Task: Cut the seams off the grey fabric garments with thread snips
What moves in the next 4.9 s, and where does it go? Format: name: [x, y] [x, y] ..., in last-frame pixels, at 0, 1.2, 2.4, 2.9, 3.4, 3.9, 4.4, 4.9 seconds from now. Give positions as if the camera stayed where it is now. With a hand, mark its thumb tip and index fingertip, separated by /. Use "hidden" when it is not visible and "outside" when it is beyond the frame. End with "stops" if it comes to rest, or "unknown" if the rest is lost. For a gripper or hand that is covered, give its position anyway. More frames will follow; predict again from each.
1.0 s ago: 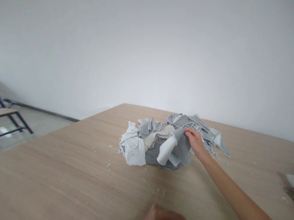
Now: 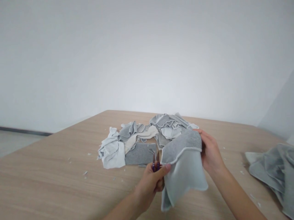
purple thread snips: [156, 164] [165, 160] [146, 66] [165, 117] [173, 138] outside [178, 219] [174, 169]
grey fabric panel with white reverse: [183, 165] [181, 178] [253, 119] [223, 176] [207, 207] [197, 195] [198, 192] [198, 181]
left hand: [169, 165]/[159, 173] [181, 164]/[168, 173] [167, 69]/[150, 69] unknown
right hand: [194, 133]/[192, 133] [191, 160]/[188, 168] outside unknown

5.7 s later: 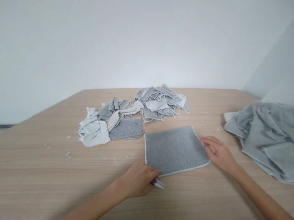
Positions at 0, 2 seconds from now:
purple thread snips: [157, 183] [215, 124]
grey fabric panel with white reverse: [175, 151] [199, 157]
left hand: [152, 181]/[159, 175] [221, 130]/[208, 139]
right hand: [206, 147]/[199, 143] [219, 136]/[205, 134]

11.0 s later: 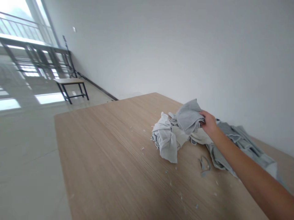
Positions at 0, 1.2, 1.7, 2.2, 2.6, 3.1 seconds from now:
small folded light grey fabric piece: [190, 117] outside outside outside outside outside
right hand: [200, 108]/[198, 109] outside unknown

